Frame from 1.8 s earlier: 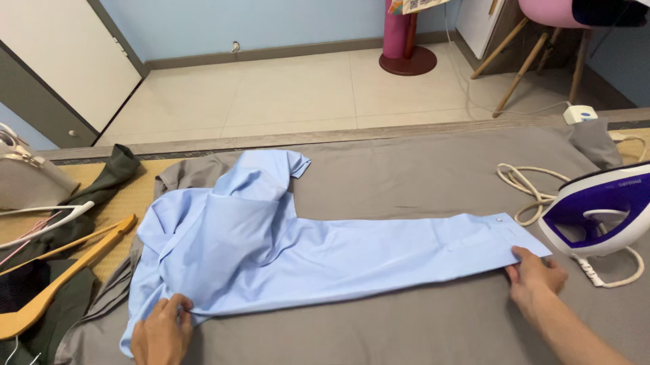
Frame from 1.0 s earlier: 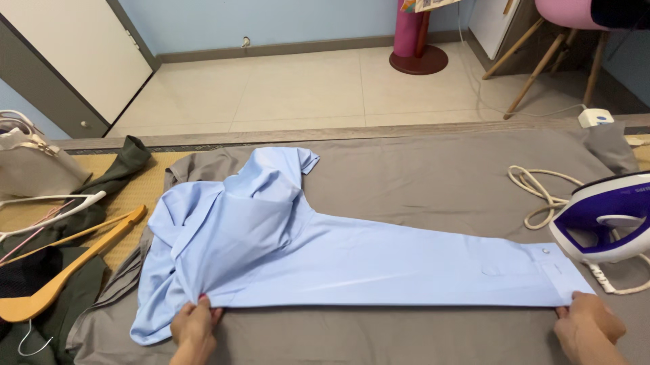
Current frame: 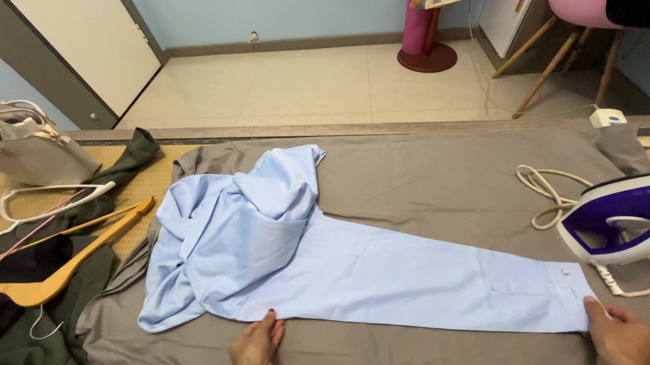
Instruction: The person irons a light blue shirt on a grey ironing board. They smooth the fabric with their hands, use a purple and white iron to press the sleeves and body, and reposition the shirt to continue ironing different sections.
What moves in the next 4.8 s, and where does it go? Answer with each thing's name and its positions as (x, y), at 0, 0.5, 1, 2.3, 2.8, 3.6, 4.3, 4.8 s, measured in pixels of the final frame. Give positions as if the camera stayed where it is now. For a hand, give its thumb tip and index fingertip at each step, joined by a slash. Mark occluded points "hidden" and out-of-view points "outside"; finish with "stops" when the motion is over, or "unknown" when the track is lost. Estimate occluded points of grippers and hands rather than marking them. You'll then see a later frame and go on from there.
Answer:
purple and white iron: (614, 220) (614, 220) (606, 219) (427, 286) (391, 304) (405, 330) (336, 327) (307, 322)
left hand: (270, 315)/(266, 320) (266, 315)/(265, 323) (254, 311)/(252, 317) (263, 312)/(267, 311) (241, 314)/(246, 320) (225, 318)/(226, 331) (217, 322)/(219, 327) (218, 319)/(219, 334)
right hand: (587, 298)/(608, 314) (599, 295)/(621, 294) (604, 231)/(622, 226) (392, 285)/(419, 267) (353, 309)/(386, 294) (368, 335)/(394, 316) (298, 331)/(322, 315) (268, 329)/(292, 311)

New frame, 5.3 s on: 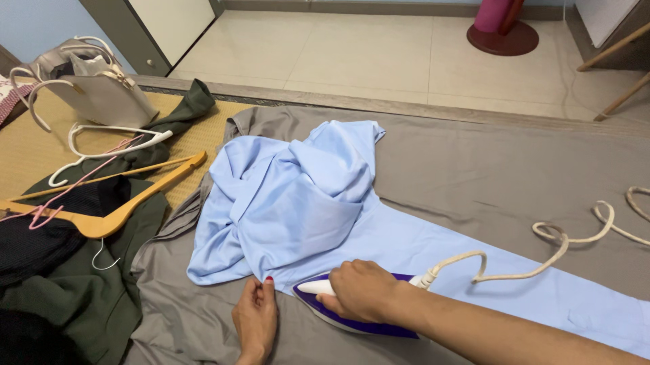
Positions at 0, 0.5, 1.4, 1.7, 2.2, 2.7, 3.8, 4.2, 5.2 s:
purple and white iron: (361, 301) (405, 314) (467, 309) (438, 292) (389, 278) (369, 285) (387, 264) (401, 258) (441, 254)
left hand: (269, 280)/(267, 293) (270, 282)/(267, 294) (271, 281)/(267, 293) (270, 281)/(268, 292) (272, 280)/(268, 292) (272, 280)/(269, 292) (271, 280)/(269, 292) (294, 280)/(285, 302) (327, 246)/(331, 219)
right hand: (320, 301)/(345, 289) (368, 311)/(392, 302) (431, 297)/(460, 292) (401, 283)/(428, 276) (354, 272)/(380, 264) (329, 285)/(356, 279) (350, 257)/(377, 249) (364, 244)/(393, 240) (405, 233)/(431, 233)

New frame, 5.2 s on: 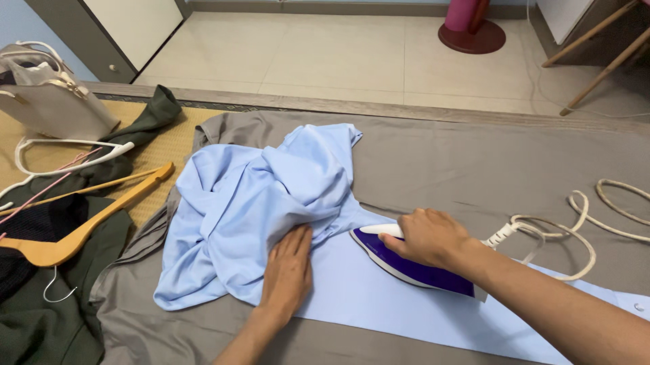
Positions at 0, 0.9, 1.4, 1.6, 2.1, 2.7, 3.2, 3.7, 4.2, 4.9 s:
purple and white iron: (421, 260) (433, 250) (414, 268) (396, 277) (367, 291) (361, 314) (401, 302) (446, 277) (470, 282) (484, 341)
left hand: (304, 257)/(307, 228) (292, 298)/(288, 303) (278, 302)/(282, 314) (272, 302)/(277, 317) (264, 303)/(268, 317) (260, 305)/(264, 313) (260, 305)/(264, 316) (275, 310)/(267, 317) (274, 306)/(281, 330) (273, 304)/(281, 326)
right hand: (384, 240)/(411, 237) (397, 221)/(431, 230) (374, 248)/(406, 247) (355, 261)/(387, 259) (323, 282)/(354, 274) (317, 312)/(348, 300) (359, 292)/(390, 284) (407, 254)/(436, 253) (426, 254)/(465, 263) (434, 330)/(474, 329)

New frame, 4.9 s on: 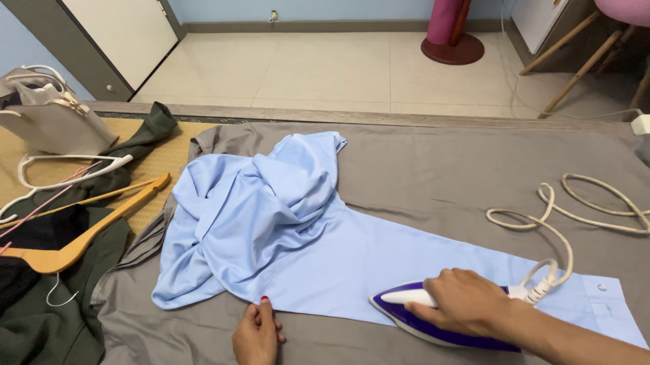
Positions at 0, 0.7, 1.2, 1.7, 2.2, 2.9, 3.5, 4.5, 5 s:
purple and white iron: (453, 314) (447, 310) (434, 267) (463, 259) (494, 297) (534, 342) (595, 351) (584, 316) (593, 341)
left hand: (267, 299)/(275, 320) (264, 299)/(275, 316) (262, 298)/(273, 315) (261, 300)/(273, 316) (261, 299)/(272, 316) (320, 317)/(314, 322) (355, 345)/(358, 314) (352, 334)/(356, 309) (351, 337)/(356, 309)
right hand: (409, 307)/(446, 305) (404, 304)/(435, 295) (396, 248)/(424, 247) (425, 226)/(460, 240) (450, 263)/(485, 273) (487, 326)/(518, 328) (548, 322)/(578, 326) (546, 265)/(576, 282) (555, 301)/(586, 320)

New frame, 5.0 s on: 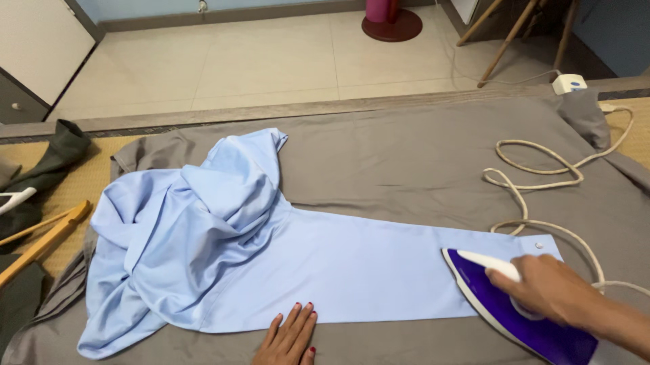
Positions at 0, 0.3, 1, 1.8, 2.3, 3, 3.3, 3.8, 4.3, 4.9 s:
purple and white iron: (528, 307) (526, 326) (491, 300) (536, 298) (526, 282) (407, 276) (391, 249) (369, 217) (346, 251) (388, 279)
left hand: (307, 347)/(309, 316) (307, 348)/(310, 316) (309, 348)/(311, 316) (308, 347)/(311, 315) (310, 348)/(312, 317) (307, 342)/(307, 319) (308, 342)/(308, 319) (310, 344)/(308, 319) (295, 341)/(299, 319) (306, 327)/(292, 288)
right hand: (491, 275)/(521, 288) (500, 308)/(523, 313) (454, 268)/(485, 275) (513, 253)/(547, 286) (491, 236)/(525, 258) (376, 289)/(406, 273) (360, 263)/(390, 251) (337, 214)/(371, 209) (314, 265)/(345, 247) (355, 294)/(386, 278)

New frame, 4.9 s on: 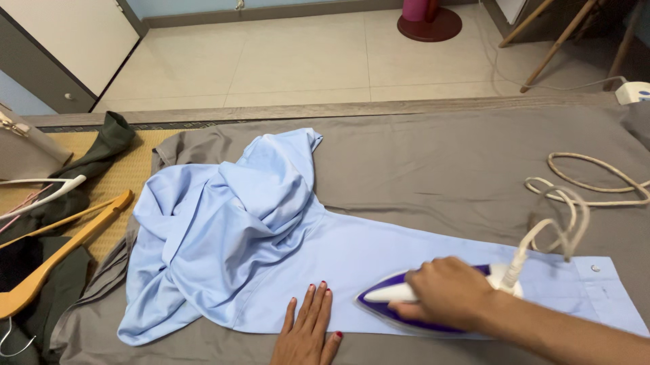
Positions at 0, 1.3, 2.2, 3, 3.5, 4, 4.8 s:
light blue shirt: (279, 254) (279, 254) (275, 255) (272, 256) (254, 254) (232, 243) (234, 246)
purple and white iron: (437, 300) (593, 214) (619, 192) (598, 200) stops
left hand: (337, 333)/(325, 292) (384, 333)/(393, 339) (343, 293)/(353, 291) (271, 286)/(287, 286) (200, 276)/(212, 272) (128, 289)/(146, 284) (138, 289)/(161, 291)
right hand: (395, 309)/(428, 294) (559, 178)/(594, 184) (580, 208)/(592, 205) (456, 289)/(445, 257) (422, 345)/(396, 322) (365, 271)/(349, 257) (315, 207)/(313, 200)

